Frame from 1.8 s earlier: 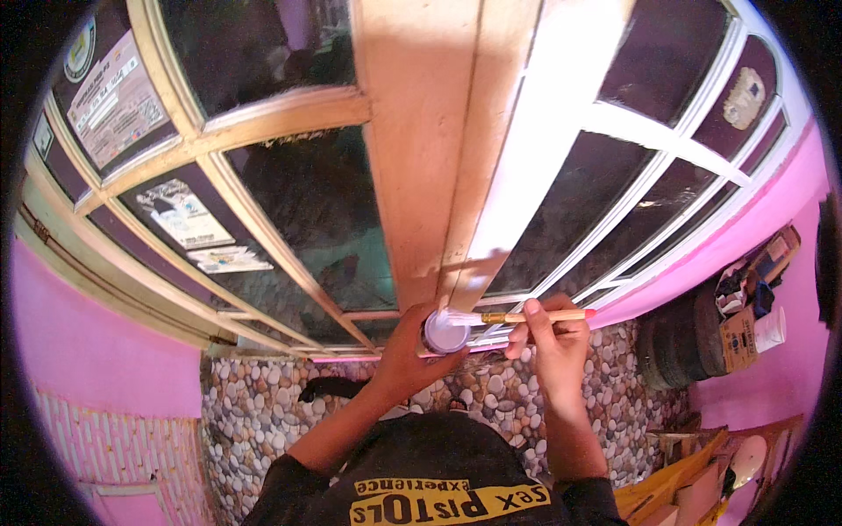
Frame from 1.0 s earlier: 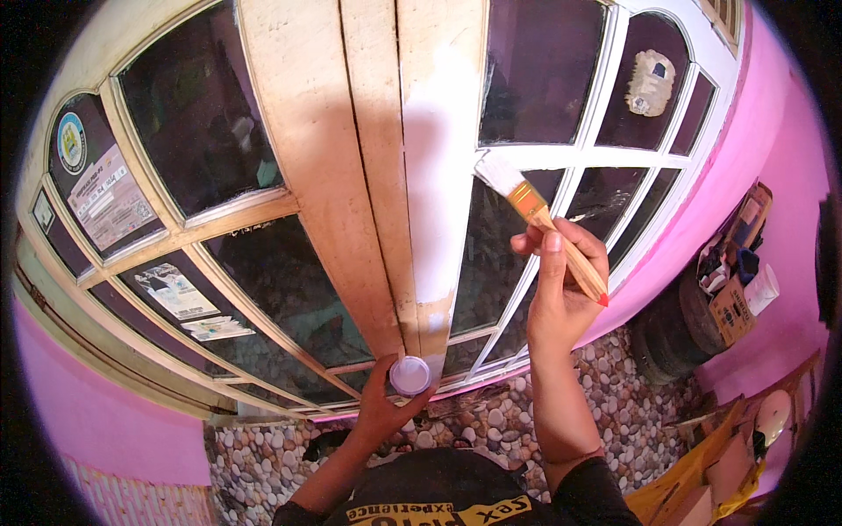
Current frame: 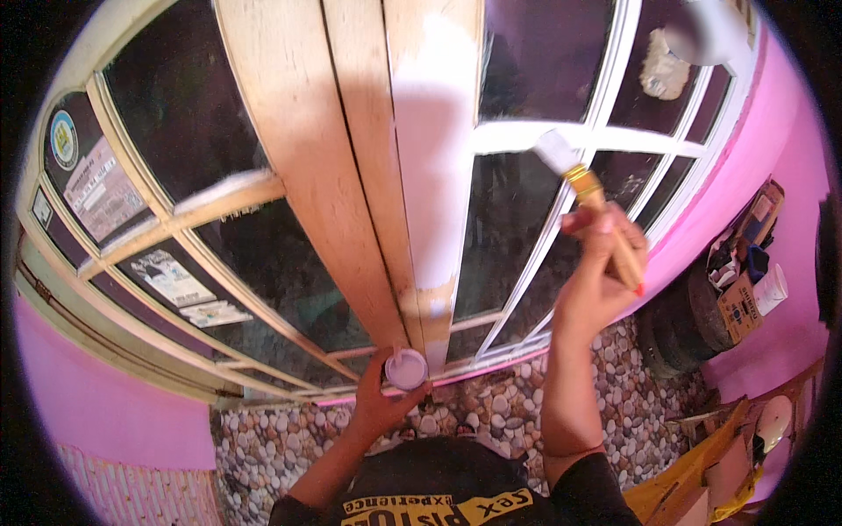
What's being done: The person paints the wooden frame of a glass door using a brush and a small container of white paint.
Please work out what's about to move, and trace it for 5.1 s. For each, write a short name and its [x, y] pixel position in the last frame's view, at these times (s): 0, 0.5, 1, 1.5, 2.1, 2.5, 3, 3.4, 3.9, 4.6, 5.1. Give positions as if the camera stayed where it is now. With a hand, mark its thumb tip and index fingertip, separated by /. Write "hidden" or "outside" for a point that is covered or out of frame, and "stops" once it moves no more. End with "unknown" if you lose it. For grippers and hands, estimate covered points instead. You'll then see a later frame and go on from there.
wooden-handled paintbrush: [592, 200] [616, 264] [546, 320] [508, 343] [482, 370] [500, 348] [529, 309] [548, 294] [531, 301] [536, 275] [534, 274]
small paint container with stir stick: [405, 371] [391, 377] [405, 393] [407, 389] [434, 383] [452, 369] [468, 344] [475, 333] [473, 333] [471, 331] [470, 326]
left hand: [429, 390]/[396, 353] [415, 390]/[381, 356] [432, 399]/[395, 371] [432, 399]/[393, 369] [456, 395]/[417, 362] [478, 377]/[440, 350] [499, 353]/[458, 325] [502, 344]/[463, 313] [500, 342]/[464, 312] [504, 343]/[456, 301] [500, 335]/[457, 294]
right hand: [608, 219]/[612, 210] [640, 279]/[632, 266] [571, 321]/[565, 306] [521, 349]/[523, 331] [477, 376]/[478, 366] [497, 355]/[499, 346] [527, 314]/[523, 312] [547, 295]/[543, 293] [524, 304]/[525, 300] [547, 242]/[547, 262] [548, 254]/[543, 262]

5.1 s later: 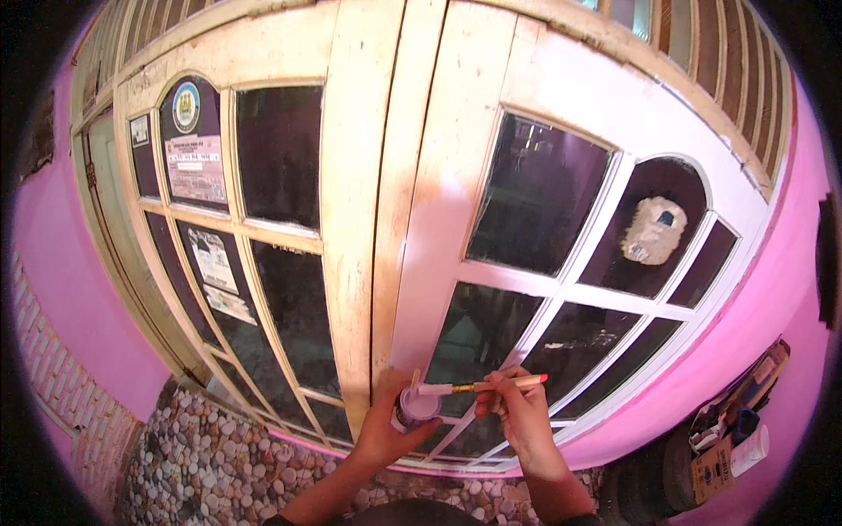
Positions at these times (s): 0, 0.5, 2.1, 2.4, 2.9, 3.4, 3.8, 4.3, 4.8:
wooden-handled paintbrush: [482, 387] [540, 318] [674, 125] [645, 110] [690, 125] [700, 129] [722, 155] [702, 163] [632, 232]
small paint container with stir stick: [416, 408] [399, 412] [385, 432] [386, 431] [388, 431] [388, 428] [387, 429] [389, 428] [402, 418]
left hand: [438, 424]/[416, 380] [425, 429]/[400, 389] [407, 448]/[385, 409] [407, 448]/[387, 408] [409, 448]/[389, 408] [408, 445]/[388, 407] [410, 448]/[392, 411] [408, 445]/[390, 410] [418, 435]/[398, 398]
right hand: [498, 374]/[493, 380] [570, 319]/[562, 316] [681, 120]/[676, 125] [655, 105]/[652, 111] [699, 120]/[694, 126] [708, 123]/[704, 130] [718, 156]/[722, 155] [694, 159]/[700, 156] [651, 233]/[647, 230]

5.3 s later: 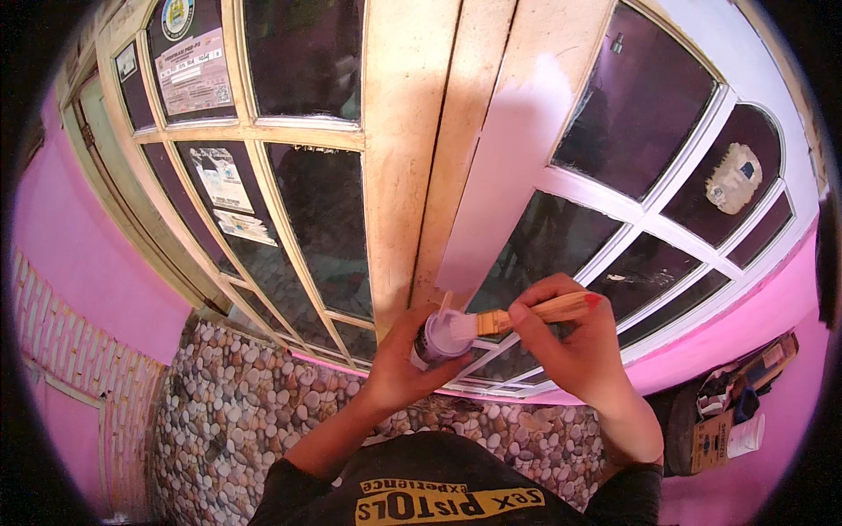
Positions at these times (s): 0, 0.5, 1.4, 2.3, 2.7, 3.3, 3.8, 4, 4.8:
wooden-handled paintbrush: [524, 316] [518, 306] [534, 297] [677, 168] [732, 20] hidden hidden hidden [735, 19]
small paint container with stir stick: [443, 338] [441, 341] [451, 308] [451, 299] [435, 322] [432, 332] [423, 337] stops
left hand: [463, 360]/[440, 309] [462, 362]/[437, 310] [478, 332]/[453, 281] [483, 324]/[453, 270] [467, 347]/[438, 295] [460, 356]/[429, 304] [450, 360]/[421, 312] stops
right hand: [517, 312]/[522, 308] [511, 301]/[517, 301] [557, 291]/[547, 288] [711, 195]/[689, 176] unknown

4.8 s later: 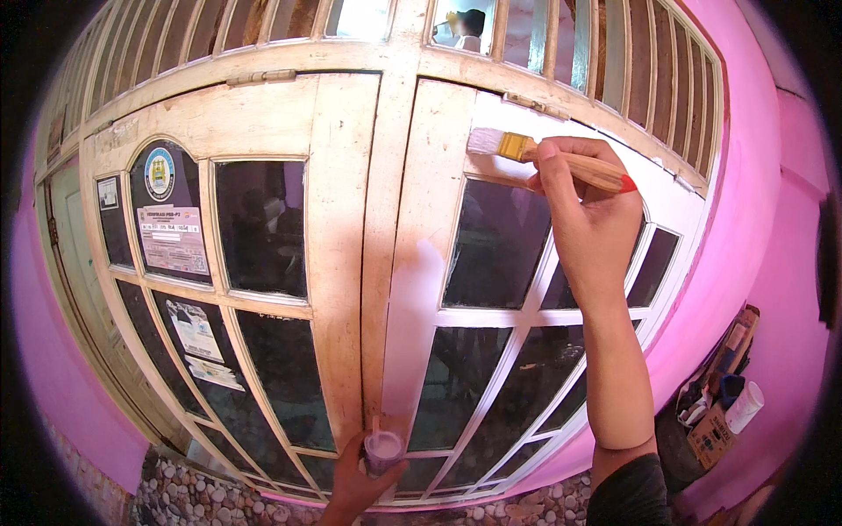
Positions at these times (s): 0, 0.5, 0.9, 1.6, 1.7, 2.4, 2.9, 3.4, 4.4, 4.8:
wooden-handled paintbrush: [550, 156] [561, 175] [557, 179] [545, 180] [556, 184] [566, 197] [575, 205] [584, 214] [625, 225] [536, 361]
small paint container with stir stick: [383, 451] [382, 456] [382, 458] [382, 458] [385, 459] [383, 460] [386, 460] [392, 461] [396, 464] [402, 458]
left hand: [406, 466]/[373, 435] [407, 470]/[375, 438] [406, 472]/[374, 438] [406, 473]/[374, 440] [408, 474]/[376, 440] [406, 474]/[377, 444] [410, 476]/[379, 443] [413, 475]/[386, 445] [416, 478]/[388, 448] [423, 471]/[390, 440]
right hand: [554, 151]/[552, 154] [563, 168]/[563, 169] [562, 174]/[562, 174] [547, 177]/[547, 177] [559, 180]/[560, 181] [571, 196]/[572, 193] [581, 207]/[585, 196] [584, 224]/[589, 204] [620, 235]/[624, 221] [548, 378]/[549, 355]

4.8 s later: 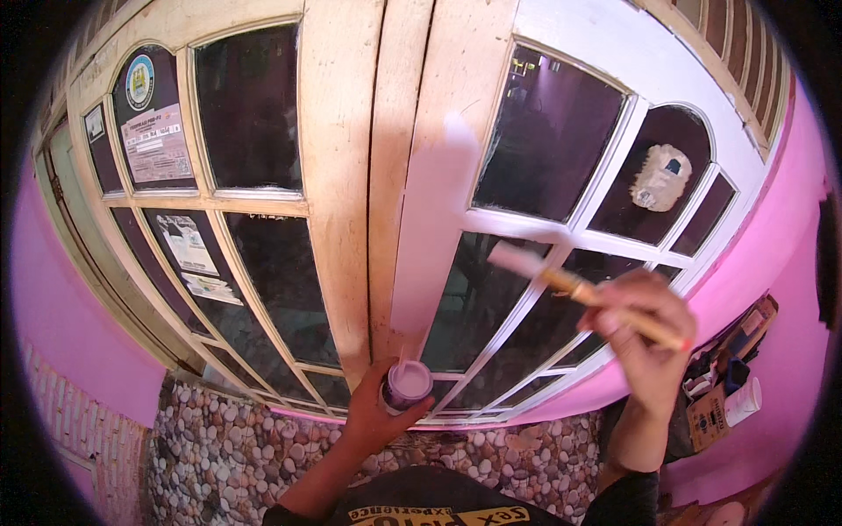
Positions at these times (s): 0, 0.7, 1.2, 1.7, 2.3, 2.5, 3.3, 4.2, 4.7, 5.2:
wooden-handled paintbrush: [589, 295] [528, 342] [493, 346] [483, 342] [500, 340] [500, 337] [606, 125] [593, 117] [614, 133] [637, 147]
small paint container with stir stick: [407, 387] [421, 379] [431, 379] [426, 378] [432, 374] [429, 372] [400, 384] [404, 387] [407, 388] [410, 390]
left hand: [428, 405]/[395, 364] [442, 398]/[410, 357] [452, 399]/[424, 352] [449, 397]/[420, 351] [454, 393]/[425, 347] [454, 392]/[423, 346] [429, 401]/[394, 361] [430, 404]/[395, 363] [431, 406]/[398, 364] [438, 408]/[404, 366]
right hand: [601, 321]/[607, 288] [523, 340]/[523, 338] [487, 340]/[495, 336] [476, 336]/[483, 335] [520, 313]/[514, 333] [528, 316]/[516, 332] [607, 148]/[624, 128] [586, 137]/[608, 112] [605, 153]/[629, 130] [625, 165]/[649, 145]

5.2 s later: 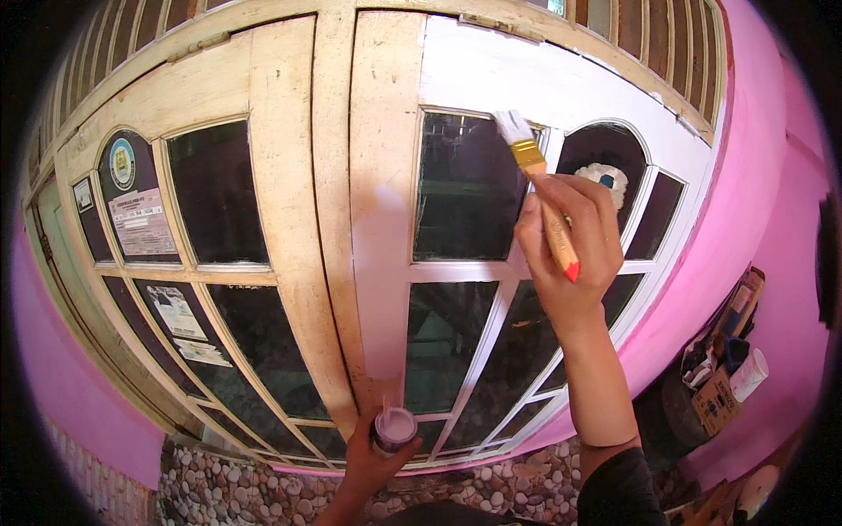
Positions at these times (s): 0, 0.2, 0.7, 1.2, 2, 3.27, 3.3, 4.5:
wooden-handled paintbrush: [542, 187] [574, 193] [577, 191] [571, 213] [428, 420] [476, 354] [482, 343] [533, 112]
left hand: [421, 443]/[385, 410] [418, 443]/[381, 412] [418, 443]/[382, 412] [415, 441]/[380, 408] [411, 435]/[376, 399] [417, 431]/[381, 397] [417, 430]/[383, 397] [405, 436]/[371, 406]
right hand: [536, 204]/[550, 183] [565, 205]/[579, 184] [570, 206]/[585, 186] [571, 236]/[584, 215] [441, 438]/[423, 417] [501, 342]/[494, 344] [511, 332]/[504, 332] [553, 92]/[543, 106]

